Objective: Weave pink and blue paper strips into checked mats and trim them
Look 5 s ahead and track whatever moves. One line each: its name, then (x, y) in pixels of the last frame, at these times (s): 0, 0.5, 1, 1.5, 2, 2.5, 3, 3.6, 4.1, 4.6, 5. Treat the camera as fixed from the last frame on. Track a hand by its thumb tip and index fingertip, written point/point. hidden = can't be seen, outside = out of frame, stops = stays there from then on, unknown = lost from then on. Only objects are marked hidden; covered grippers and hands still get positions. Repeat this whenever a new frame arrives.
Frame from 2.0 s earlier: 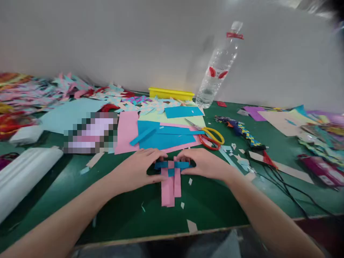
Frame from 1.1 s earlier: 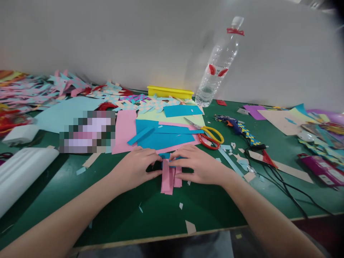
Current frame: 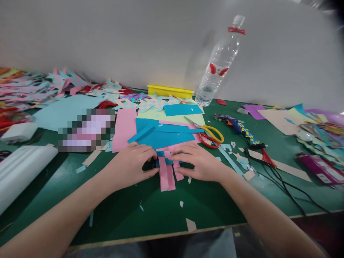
pink and blue woven paper mat: (168, 169) (168, 169) (168, 170) (169, 170) (170, 168) (171, 167) (168, 168) (158, 167) (153, 168) (154, 169) (153, 171)
left hand: (158, 167)/(154, 162) (161, 170)/(159, 157) (156, 153)/(151, 157) (161, 159)/(157, 156) (160, 158)/(158, 149) (163, 159)/(161, 149) (162, 158)/(160, 148) (161, 154)/(159, 155) (162, 155)/(159, 145) (162, 154)/(157, 150) (162, 149)/(161, 149)
right hand: (176, 171)/(169, 162) (174, 181)/(164, 167) (173, 186)/(162, 167) (173, 186)/(164, 167) (179, 153)/(177, 138) (177, 157)/(176, 147) (172, 157)/(171, 153) (166, 151)/(167, 151) (162, 152)/(164, 152) (166, 152)/(167, 153) (166, 153)/(166, 154)

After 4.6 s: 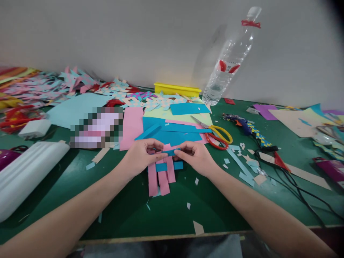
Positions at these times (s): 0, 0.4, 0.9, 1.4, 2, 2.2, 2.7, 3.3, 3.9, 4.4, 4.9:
left hand: (170, 154)/(164, 150) (171, 149)/(169, 149) (168, 147)/(166, 148) (166, 144)/(165, 146) (168, 153)/(164, 148) (169, 152)/(165, 147) (166, 158)/(164, 148) (167, 158)/(164, 148) (169, 164)/(163, 150) (169, 173)/(166, 159) (166, 169)/(166, 158)
right hand: (174, 152)/(175, 153) (175, 154)/(173, 154) (177, 151)/(177, 153) (180, 149)/(181, 151) (180, 149)/(180, 147) (178, 159)/(175, 153) (176, 166)/(177, 159) (180, 162)/(184, 159) (175, 167)/(170, 147) (175, 169)/(167, 159) (179, 150)/(171, 143)

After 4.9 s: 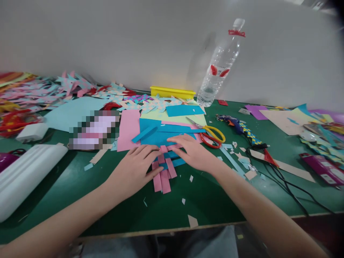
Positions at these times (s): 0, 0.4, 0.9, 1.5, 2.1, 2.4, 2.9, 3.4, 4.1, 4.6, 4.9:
pink and blue woven paper mat: (163, 168) (164, 180) (164, 180) (163, 180) (163, 183) (163, 180) (162, 177) (163, 173) stops
left hand: (161, 167)/(162, 157) (165, 177)/(165, 159) (167, 176)/(166, 163) (165, 168)/(164, 162) (163, 166)/(162, 160) (162, 163)/(161, 159) (162, 182)/(162, 160) (159, 175)/(159, 153) (159, 181)/(154, 160) (162, 181)/(162, 154) (155, 179)/(160, 157)
right hand: (173, 149)/(166, 143) (167, 154)/(162, 151) (167, 155)/(165, 155) (168, 157)/(168, 160) (169, 163)/(168, 165) (169, 167)/(167, 159) (174, 186)/(162, 158) (176, 176)/(167, 156) (175, 177)/(166, 155) (175, 171)/(166, 155) (171, 168)/(164, 151)

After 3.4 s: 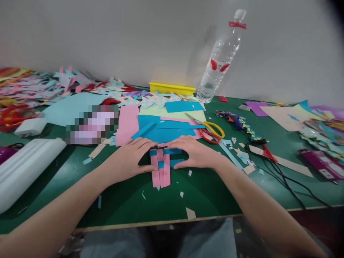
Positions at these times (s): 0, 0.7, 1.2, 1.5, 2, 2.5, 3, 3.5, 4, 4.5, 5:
pink and blue woven paper mat: (161, 166) (160, 168) (161, 167) (162, 166) (161, 167) (162, 170) stops
left hand: (157, 168)/(158, 147) (158, 174)/(153, 154) (161, 174)/(161, 149) (153, 172)/(158, 151) (153, 170)/(151, 152) (150, 171)/(152, 157) (154, 176)/(154, 157) (158, 174)/(155, 159) (158, 177)/(156, 160) (152, 174)/(157, 156) (151, 170)/(155, 157)
right hand: (174, 170)/(166, 150) (174, 170)/(165, 149) (173, 165)/(165, 150) (169, 161)/(162, 145) (164, 173)/(155, 156) (163, 173)/(158, 158) (162, 172)/(158, 161) (160, 176)/(162, 165) (161, 168)/(162, 165) (161, 175)/(156, 161) (160, 174)/(158, 158)

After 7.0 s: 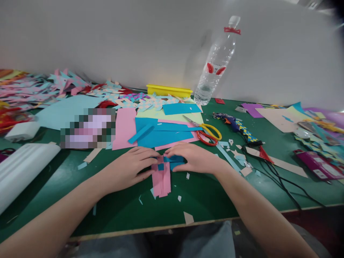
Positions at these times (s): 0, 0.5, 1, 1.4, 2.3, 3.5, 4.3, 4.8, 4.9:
left hand: (153, 171)/(159, 167) (153, 169)/(161, 164) (153, 179)/(160, 176) (153, 177)/(159, 178) (157, 173)/(153, 162) (156, 175)/(156, 173) stops
right hand: (173, 172)/(166, 159) (173, 164)/(165, 160) (165, 182)/(161, 157) (170, 181)/(160, 155) (170, 191)/(158, 161) (164, 172)/(161, 161) (164, 173)/(160, 161) (163, 170)/(160, 164) (164, 170)/(160, 161)

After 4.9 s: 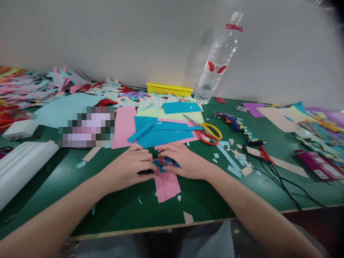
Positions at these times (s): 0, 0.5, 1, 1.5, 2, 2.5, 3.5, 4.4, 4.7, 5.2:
pink and blue woven paper mat: (166, 176) (165, 175) (163, 174) (161, 173) (161, 164) (164, 162) (160, 153) (164, 149) (164, 147) (163, 151)
left hand: (156, 173)/(155, 172) (158, 173)/(157, 159) (157, 171)/(154, 160) (157, 168)/(158, 154) (156, 161)/(154, 148) (154, 151)/(154, 145) (154, 135)/(162, 133) (150, 133)/(160, 132) (154, 134)/(156, 129) (158, 139)/(158, 140)
right hand: (164, 169)/(159, 160) (168, 159)/(167, 152) (168, 160)/(168, 152) (170, 156)/(169, 144) (166, 147)/(166, 144) (169, 141)/(169, 142) (165, 135)/(169, 140) (170, 131)/(176, 137) (171, 130)/(177, 137) (168, 133)/(169, 133)

